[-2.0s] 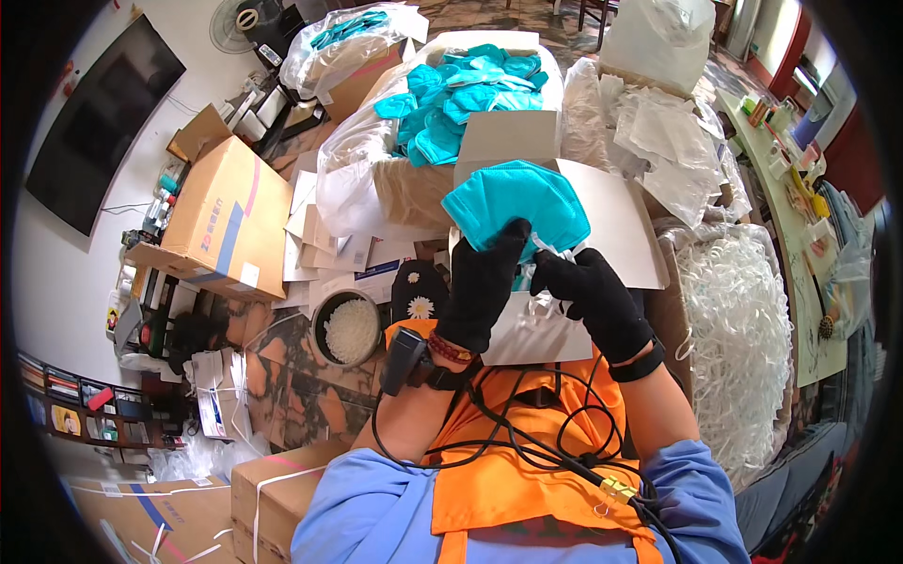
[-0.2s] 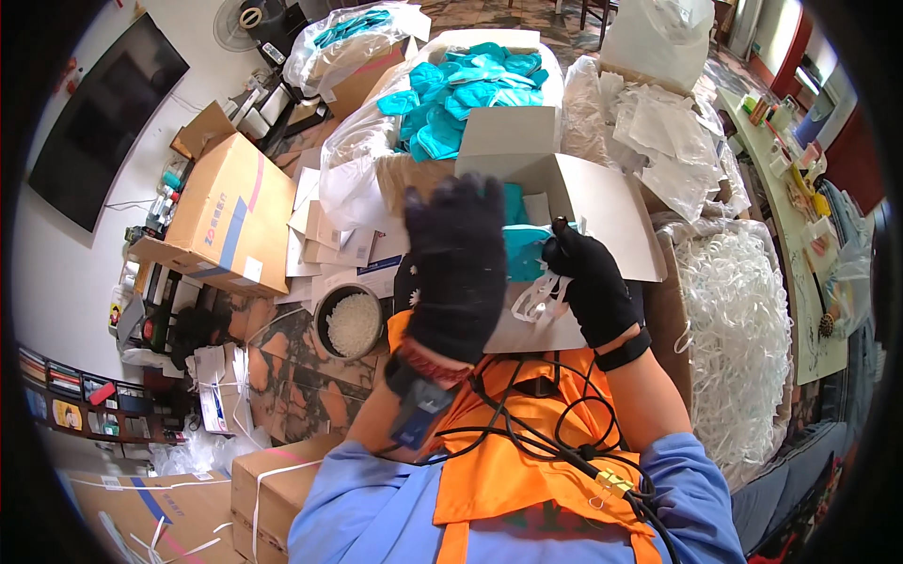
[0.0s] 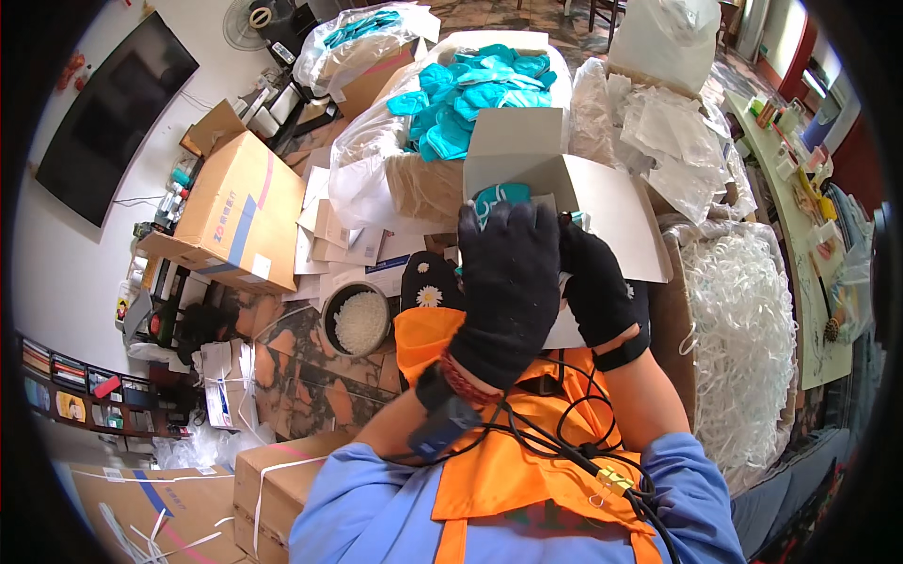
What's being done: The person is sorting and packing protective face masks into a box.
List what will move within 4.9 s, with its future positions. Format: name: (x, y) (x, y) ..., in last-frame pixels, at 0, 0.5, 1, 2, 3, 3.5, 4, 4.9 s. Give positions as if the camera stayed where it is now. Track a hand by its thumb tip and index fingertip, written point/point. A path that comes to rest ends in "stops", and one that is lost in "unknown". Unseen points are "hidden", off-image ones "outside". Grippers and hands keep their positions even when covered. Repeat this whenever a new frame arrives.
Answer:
stack of teal face masks: (523, 250) (526, 249) (503, 259) (500, 274) (516, 218) (528, 62) hidden hidden
bundle of white elastic ear straps: (542, 293) (543, 295) (540, 258) (552, 250) (570, 229) (567, 224) (565, 215) (569, 234)
left hand: (537, 249)/(538, 214) (515, 226)/(513, 222) (541, 197)/(519, 206) (533, 215)/(538, 204) (512, 212)/(513, 197) (518, 66)/(502, 63) (525, 248)/(533, 228) (570, 273)/(569, 254)
right hand: (568, 216)/(555, 233) (550, 235)/(538, 245) (539, 282)/(542, 266) (548, 234)/(534, 237) (555, 217)/(550, 219) (571, 214)/(556, 214) (590, 178)/(558, 187) (589, 206)/(561, 213)

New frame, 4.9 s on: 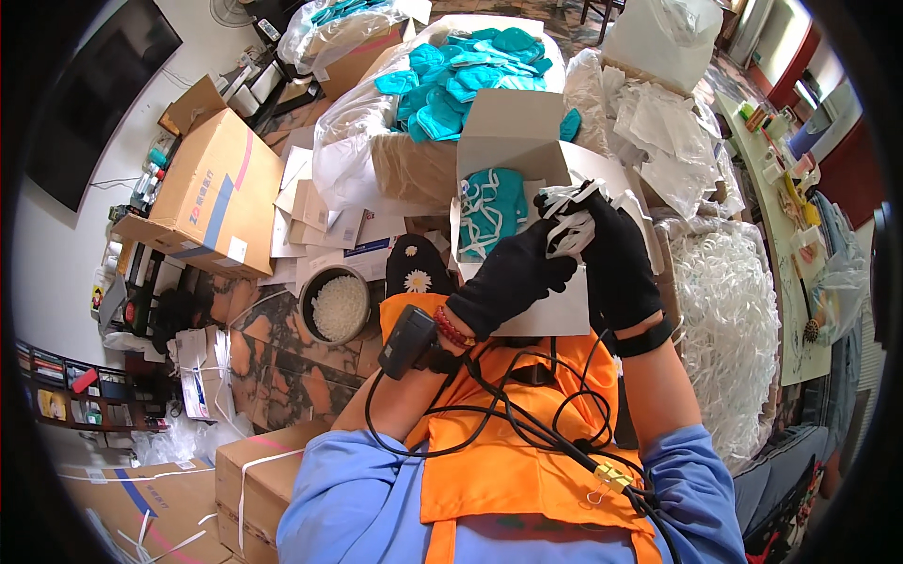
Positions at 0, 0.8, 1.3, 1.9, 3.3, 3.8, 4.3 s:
bundle of white elastic ear straps: (571, 223) (581, 229) (586, 239) (584, 246) (550, 370) (542, 334) (536, 334)
left hand: (570, 262)/(568, 243) (567, 276)/(570, 257) (562, 259)/(571, 264) (580, 273)/(585, 280) (504, 393)/(494, 383) (472, 343)/(477, 353) (506, 329)/(512, 342)
right hand: (594, 196)/(565, 201) (609, 197)/(578, 195) (622, 202)/(590, 198) (616, 199)/(600, 208) (545, 409)/(531, 391) (539, 347)/(530, 339) (526, 345)/(521, 341)

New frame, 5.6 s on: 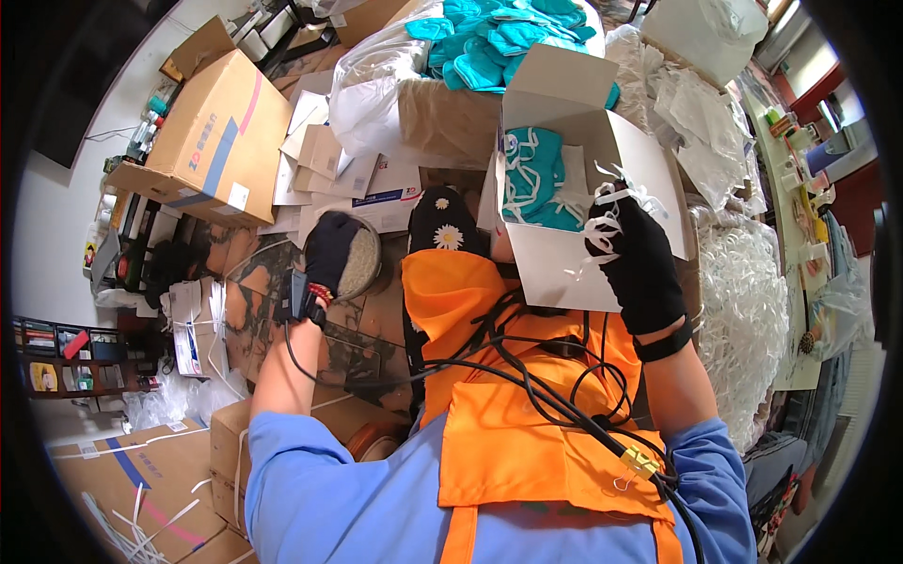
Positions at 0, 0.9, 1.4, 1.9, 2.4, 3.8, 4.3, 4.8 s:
bundle of white elastic ear straps: (608, 223) (631, 226) (633, 223) (601, 219) (602, 220) (561, 304) (708, 375) (814, 290)
left hand: (354, 227)/(350, 219) (531, 308)/(541, 301) (440, 182)/(454, 179) (573, 251)/(571, 255) (579, 274)/(576, 271) (528, 328)/(533, 315) (441, 318)/(438, 321) (337, 256)/(331, 230)
right hand: (622, 198)/(604, 198) (636, 214)/(630, 203) (623, 223)/(631, 211) (596, 222)/(583, 220) (586, 231)/(583, 217) (551, 338)/(548, 307) (710, 370)/(705, 353) (823, 291)/(817, 285)

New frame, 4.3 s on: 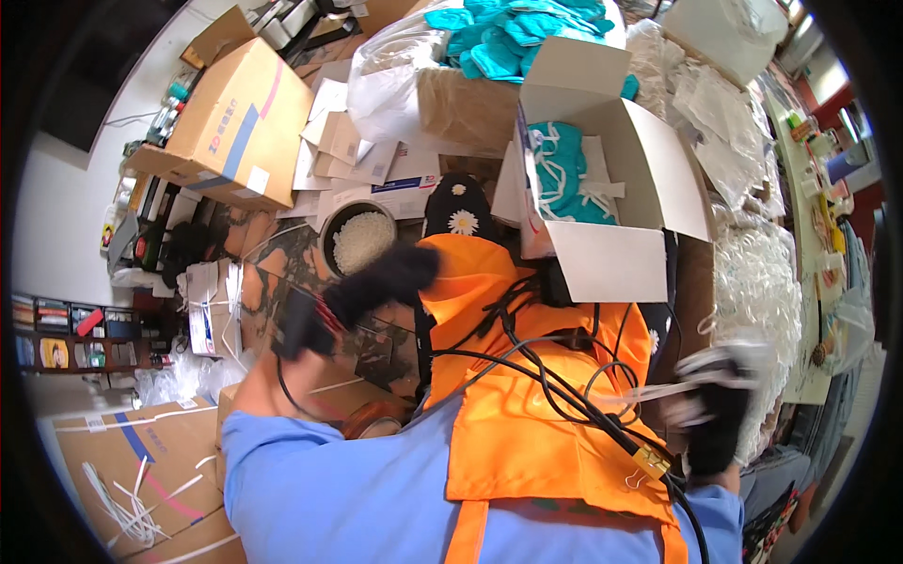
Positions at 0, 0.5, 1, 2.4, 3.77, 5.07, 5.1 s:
bundle of white elastic ear straps: (713, 375) (823, 299) (828, 323) hidden hidden hidden hidden
stack of teal face masks: (556, 166) (556, 166) (556, 166) (541, 180) (555, 117) (632, 132) (629, 133)
bundle of white elastic ear straps: hidden hidden hidden hidden (543, 165) (591, 184) (591, 191)
left hand: (450, 300)/(447, 303) (350, 237)/(345, 212) (536, 213)/(546, 179) (547, 149)/(567, 135) (525, 106)/(534, 89) (590, 138)/(584, 118) (605, 149)/(598, 125)
right hand: (716, 370)/(711, 352) (831, 300)/(826, 294) (825, 321)/(842, 299) (777, 275)/(786, 248) (668, 145)/(665, 139) (663, 154)/(646, 139) (657, 154)/(640, 139)

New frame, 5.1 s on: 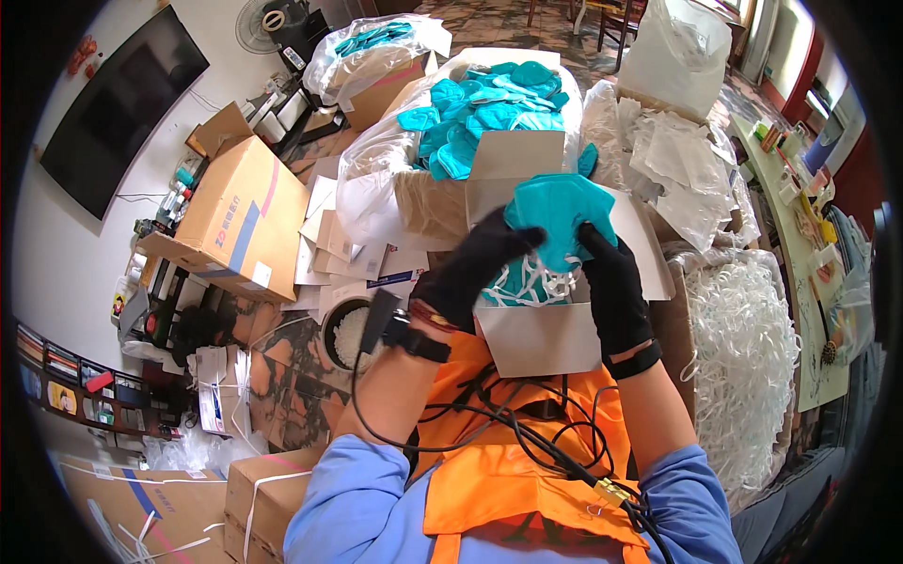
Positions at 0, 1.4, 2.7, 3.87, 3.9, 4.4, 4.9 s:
stack of teal face masks: (562, 216) (544, 233) (564, 243) (572, 285) (589, 312) (518, 66) hidden
bundle of white elastic ear straps: (538, 276) (550, 286) (563, 336) (612, 261) (617, 248) (564, 279) (597, 263)
left hand: (543, 236)/(541, 212) (531, 251)/(532, 247) (561, 294)/(578, 279) (590, 322)/(583, 302) (593, 331)/(588, 308) (530, 79)/(538, 93) (550, 218)/(592, 263)
right hand: (591, 229)/(578, 217) (554, 283)/(546, 289) (601, 259)/(593, 258) (625, 248)/(624, 225) (631, 242)/(631, 220) (560, 296)/(561, 320) (616, 211)/(601, 211)

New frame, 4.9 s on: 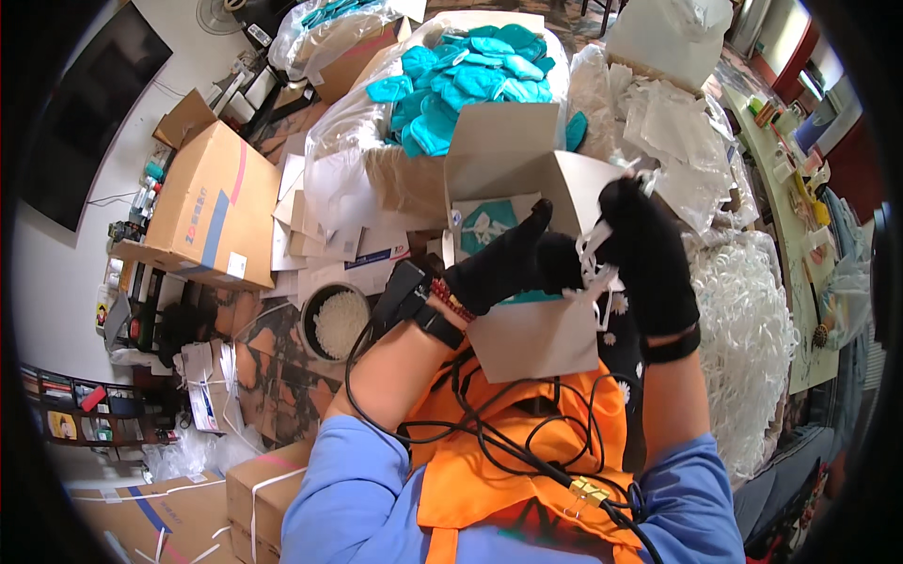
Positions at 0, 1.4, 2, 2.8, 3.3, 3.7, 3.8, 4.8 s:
bundle of white elastic ear straps: (597, 257) (613, 270) (630, 266) (581, 317) (589, 301) (589, 299) (599, 302) (572, 378)
left hand: (544, 203)/(589, 252) (569, 306)/(568, 291) (543, 280)/(554, 276) (582, 325)/(594, 295) (571, 302)/(579, 290) (568, 293)/(568, 287) (570, 296)/(570, 292) (552, 373)/(555, 364)
right hand: (621, 201)/(602, 198) (660, 202)/(642, 187) (664, 185)/(649, 158) (593, 227)/(562, 253) (599, 224)/(577, 246) (642, 248)/(628, 248) (644, 247)/(632, 240) (562, 388)/(554, 387)

